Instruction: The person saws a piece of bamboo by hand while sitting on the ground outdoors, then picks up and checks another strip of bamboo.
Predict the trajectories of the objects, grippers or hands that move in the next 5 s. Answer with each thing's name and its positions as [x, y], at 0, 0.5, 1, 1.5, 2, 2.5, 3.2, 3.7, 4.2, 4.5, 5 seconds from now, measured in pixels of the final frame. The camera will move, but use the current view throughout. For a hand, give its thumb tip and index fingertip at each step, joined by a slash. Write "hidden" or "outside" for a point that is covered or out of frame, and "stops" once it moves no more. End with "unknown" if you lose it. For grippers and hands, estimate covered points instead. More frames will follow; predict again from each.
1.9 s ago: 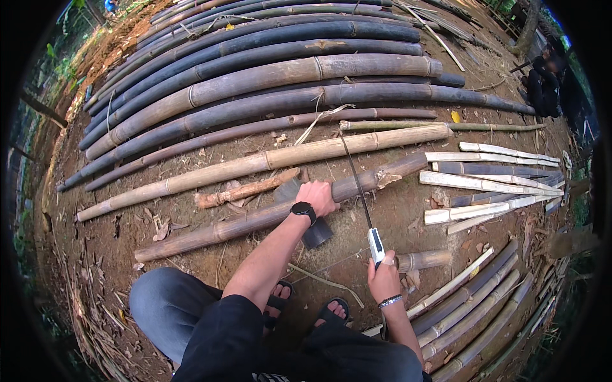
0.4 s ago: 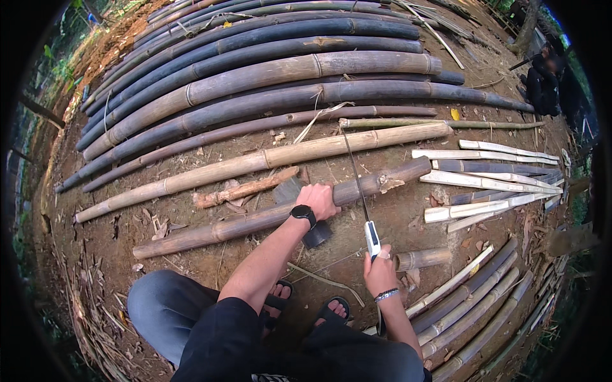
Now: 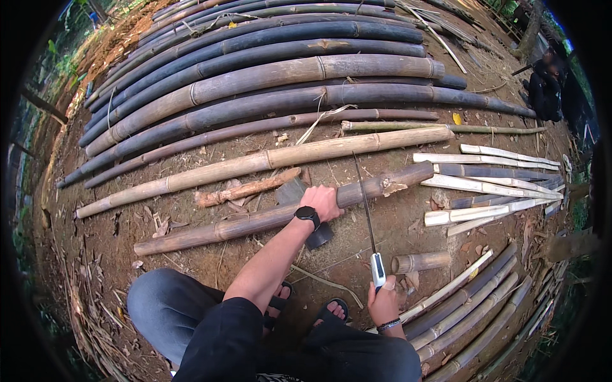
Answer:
hand saw with white handle: [374, 250] [367, 216] [377, 240] [371, 249] [371, 219] [374, 250] [371, 221] [374, 239] [375, 249] [374, 250] [369, 228]
right hand: [373, 276]/[386, 273] [368, 252]/[384, 249] [377, 270]/[391, 269] [370, 280]/[386, 277] [369, 252]/[384, 250] [373, 279]/[386, 276] [373, 256]/[388, 253] [373, 271]/[388, 268] [374, 274]/[388, 271] [370, 278]/[386, 273] [366, 264]/[381, 262]

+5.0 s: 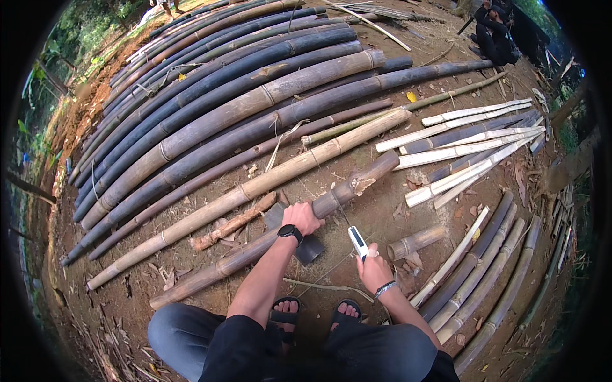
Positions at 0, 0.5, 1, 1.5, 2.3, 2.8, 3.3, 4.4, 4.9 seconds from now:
hand saw with white handle: [350, 226] [351, 235] [355, 251] [345, 223] [356, 246] [358, 264] [349, 234] [362, 250] [352, 235]
brown bamboo pole with a chipped node: [277, 237] [294, 224] [296, 215] [303, 220] stops
right hand: [358, 260]/[371, 254] [361, 266]/[371, 258] [363, 276]/[371, 270] [357, 260]/[366, 253] [368, 278]/[377, 273] [369, 286]/[377, 281] [362, 270]/[371, 265] [372, 281]/[381, 276] [366, 273]/[376, 266]

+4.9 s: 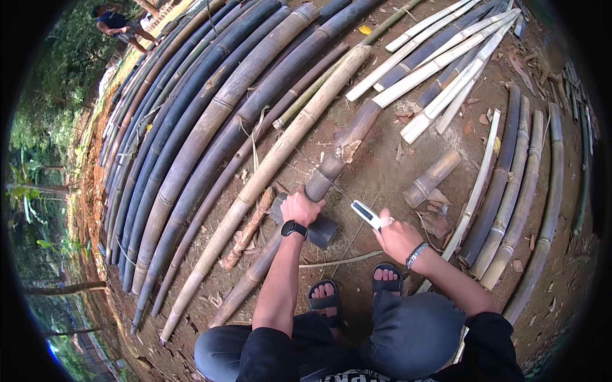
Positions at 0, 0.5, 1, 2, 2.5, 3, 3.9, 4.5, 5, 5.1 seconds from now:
hand saw with white handle: [353, 202] [353, 194] [374, 216] [360, 188] [381, 206] [377, 212] [380, 213] [382, 211] [357, 183] [379, 211]
brown bamboo pole with a chipped node: [301, 209] [303, 209] [291, 226] stops
left hand: [323, 204]/[305, 197] [322, 199]/[303, 193] [325, 199]/[307, 193] [327, 191]/[311, 190] [327, 196]/[310, 191] [329, 201]/[314, 194] [325, 196]/[309, 191] stops
right hand: [382, 236]/[390, 224] [381, 228]/[390, 218] [388, 236]/[398, 225] [384, 224]/[396, 212] [393, 232]/[405, 219] [390, 234]/[401, 223] [393, 233]/[405, 221] [393, 234]/[404, 220] [386, 222]/[397, 211] [393, 233]/[404, 221]

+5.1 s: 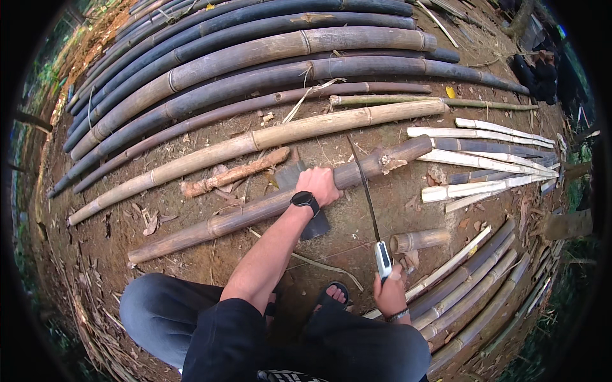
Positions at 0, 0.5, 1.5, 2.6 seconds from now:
hand saw with white handle: [378, 240] [377, 206] [376, 231] [373, 206]
right hand: [378, 265]/[392, 261] [379, 249]/[393, 246] [377, 261]/[392, 258] [375, 249]/[391, 244]

